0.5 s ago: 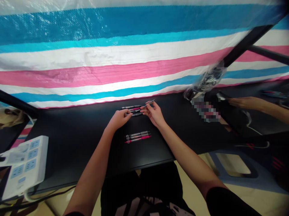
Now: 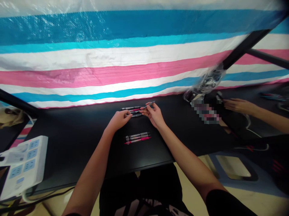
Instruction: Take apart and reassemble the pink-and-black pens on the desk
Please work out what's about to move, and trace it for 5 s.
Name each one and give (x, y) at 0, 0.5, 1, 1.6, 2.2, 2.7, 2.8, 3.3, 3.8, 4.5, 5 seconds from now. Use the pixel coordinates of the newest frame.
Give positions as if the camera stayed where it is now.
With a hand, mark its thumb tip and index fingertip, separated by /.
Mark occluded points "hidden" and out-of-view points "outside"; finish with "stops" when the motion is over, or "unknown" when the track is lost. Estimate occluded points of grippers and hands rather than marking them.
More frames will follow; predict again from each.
left hand: (132, 115)/(130, 118) (132, 115)/(130, 118) (132, 116)/(130, 117) (132, 116)/(130, 117) (133, 116)/(131, 117) (133, 115)/(132, 118) (134, 115)/(132, 118) (134, 115)/(133, 117) (131, 112)/(129, 115) (132, 112)/(131, 112) (133, 113)/(133, 116)
right hand: (147, 105)/(147, 105) (146, 105)/(147, 105) (147, 104)/(147, 105) (146, 106)/(147, 104) (145, 106)/(146, 105) (144, 108)/(144, 106) (143, 108)/(143, 107) (142, 109)/(142, 108) (143, 107)/(142, 106) (148, 106)/(149, 104) (144, 109)/(144, 108)

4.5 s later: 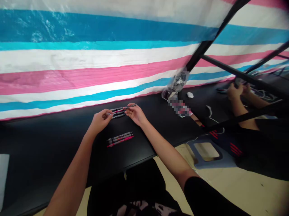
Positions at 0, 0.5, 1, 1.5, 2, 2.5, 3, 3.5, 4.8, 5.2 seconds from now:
grey-and-black pen: (117, 112) (116, 114) (115, 113) (115, 115) (115, 118) (115, 115) (115, 116) (115, 117) (107, 115) (107, 115)
left hand: (113, 115)/(112, 115) (114, 116)/(114, 119) (113, 116)/(113, 113) (115, 116)/(115, 114) (114, 119)/(115, 117) (112, 119)/(113, 117) (113, 119)/(114, 117) (114, 119)/(115, 118) (95, 110)/(99, 113) (93, 111)/(98, 114)
right hand: (128, 108)/(129, 106) (124, 111)/(125, 109) (126, 108)/(127, 107) (122, 112)/(122, 110) (119, 116)/(121, 116) (121, 116)/(122, 115) (123, 113)/(124, 117) (121, 117)/(122, 113) (117, 117)/(119, 115) (118, 117)/(119, 116)

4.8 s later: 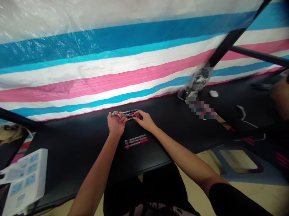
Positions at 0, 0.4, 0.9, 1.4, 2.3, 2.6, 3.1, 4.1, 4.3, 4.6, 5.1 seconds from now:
grey-and-black pen: (124, 116) (123, 116) (123, 117) (123, 116) (128, 121) stops
grey-and-black pen: (135, 138) (135, 138) (135, 138) (135, 138) (135, 138) (135, 138) (135, 138) (134, 130) (133, 130) (132, 126) (132, 121)
left hand: (112, 112)/(116, 115) (111, 112)/(116, 115) (112, 112)/(117, 116) (113, 112)/(117, 116) (121, 126)/(121, 124) (121, 124)/(120, 124) (119, 122)/(121, 122) (132, 131)/(134, 131) (133, 130)/(134, 128) (134, 128)/(134, 127) (131, 122)/(130, 124)
right hand: (133, 118)/(134, 117) (133, 118)/(135, 117) (134, 117)/(136, 116) (135, 116)/(136, 116) (139, 119)/(140, 119) (139, 119)/(140, 120) (138, 118)/(139, 119) (138, 116)/(140, 119) (137, 115)/(139, 118) (136, 117)/(138, 121) (134, 118)/(134, 120)

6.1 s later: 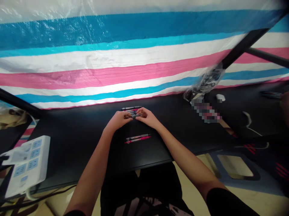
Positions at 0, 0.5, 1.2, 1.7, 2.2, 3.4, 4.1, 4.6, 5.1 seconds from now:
right hand: (136, 117)/(137, 115) (143, 107)/(142, 107) (141, 109)/(143, 109) (144, 107)/(146, 106) stops

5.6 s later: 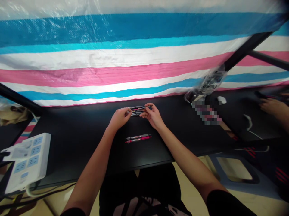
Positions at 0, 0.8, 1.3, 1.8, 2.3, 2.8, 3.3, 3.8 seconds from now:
right hand: (145, 107)/(146, 106) (140, 112)/(140, 110) (141, 110)/(141, 112) (141, 111)/(141, 108) (142, 109)/(142, 111) (138, 115)/(140, 112) (140, 114)/(142, 113) (142, 111)/(144, 117)

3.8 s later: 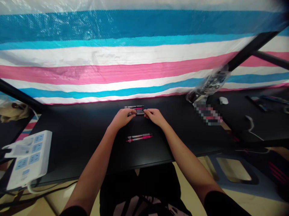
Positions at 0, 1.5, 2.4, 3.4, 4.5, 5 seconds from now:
grey-and-black pen: (137, 113) (129, 109) (129, 109) (134, 108) (134, 117) (135, 116)
left hand: (135, 115)/(137, 113) (117, 101)/(123, 109) (117, 102)/(123, 110) (126, 100)/(129, 105) (125, 118)/(124, 118) (125, 117)/(123, 118)
right hand: (144, 110)/(145, 116) (139, 113)/(140, 112) (139, 113)/(140, 113) (143, 109)/(144, 111) (145, 115)/(146, 117) (145, 115)/(147, 117)

